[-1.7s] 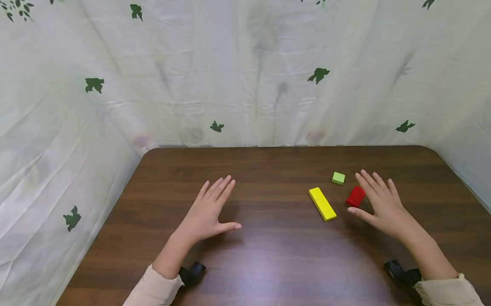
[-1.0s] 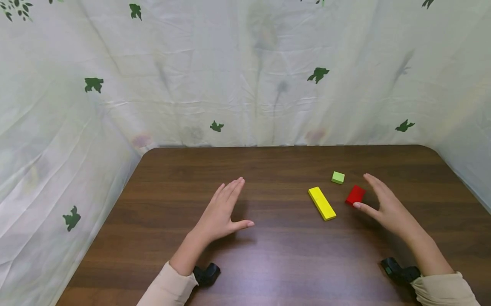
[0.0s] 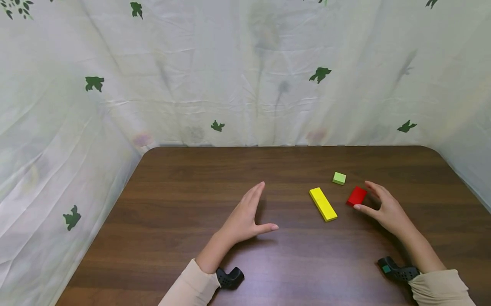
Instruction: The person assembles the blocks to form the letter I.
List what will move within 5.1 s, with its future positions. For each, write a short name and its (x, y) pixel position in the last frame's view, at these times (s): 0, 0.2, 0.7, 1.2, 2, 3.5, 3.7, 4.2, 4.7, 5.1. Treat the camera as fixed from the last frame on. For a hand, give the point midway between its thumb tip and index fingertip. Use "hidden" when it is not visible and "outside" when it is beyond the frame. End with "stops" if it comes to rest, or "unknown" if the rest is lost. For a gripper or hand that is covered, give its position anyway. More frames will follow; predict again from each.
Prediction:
long yellow block: (323, 204) (323, 204) (323, 204) (323, 204) (323, 204) (325, 203) (325, 203) (324, 202) (311, 202) (305, 204)

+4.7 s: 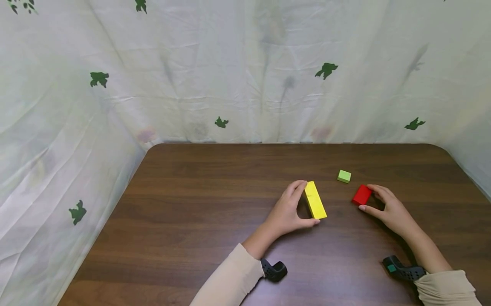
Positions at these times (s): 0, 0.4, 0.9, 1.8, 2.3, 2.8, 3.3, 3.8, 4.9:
long yellow block: (315, 200) (309, 202) (300, 205) (290, 205) stops
red block: (362, 196) (362, 196) (362, 196) (362, 196) (362, 196) (362, 196) (361, 195) (350, 197) (323, 212)
left hand: (305, 201) (300, 203) (290, 204) (280, 205) (279, 206) (277, 200) stops

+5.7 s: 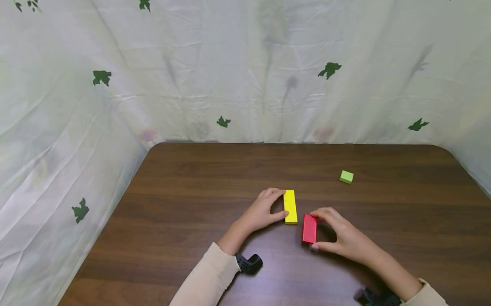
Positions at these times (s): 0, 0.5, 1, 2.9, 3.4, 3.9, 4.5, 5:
red block: (309, 229) (301, 239) (299, 240) (293, 237) stops
right hand: (304, 231) (295, 240) (292, 241) (287, 240) unknown

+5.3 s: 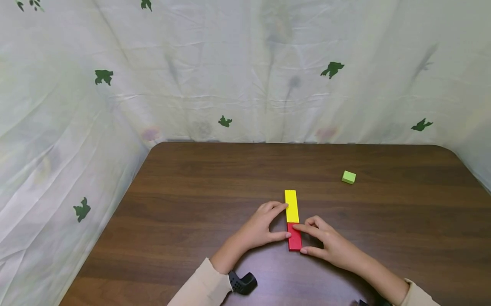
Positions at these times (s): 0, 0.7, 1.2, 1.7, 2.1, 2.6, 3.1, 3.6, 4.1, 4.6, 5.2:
right hand: (289, 239) (294, 230) (300, 213) (304, 200) (313, 188) (329, 176) (342, 173) (343, 176) (342, 176) (341, 178) (336, 176)

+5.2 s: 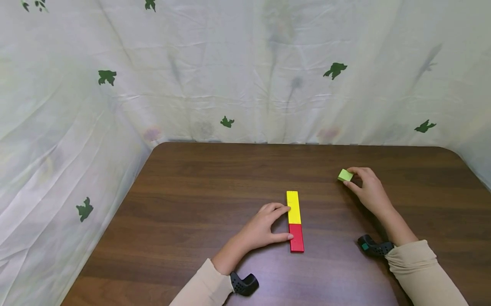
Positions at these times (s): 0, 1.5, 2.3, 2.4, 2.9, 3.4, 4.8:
small light green block: (345, 176) (318, 175) (305, 179) (303, 179) (297, 180) (293, 180) hidden
right hand: (338, 177) (312, 177) (298, 179) (296, 180) (291, 180) (287, 180) unknown

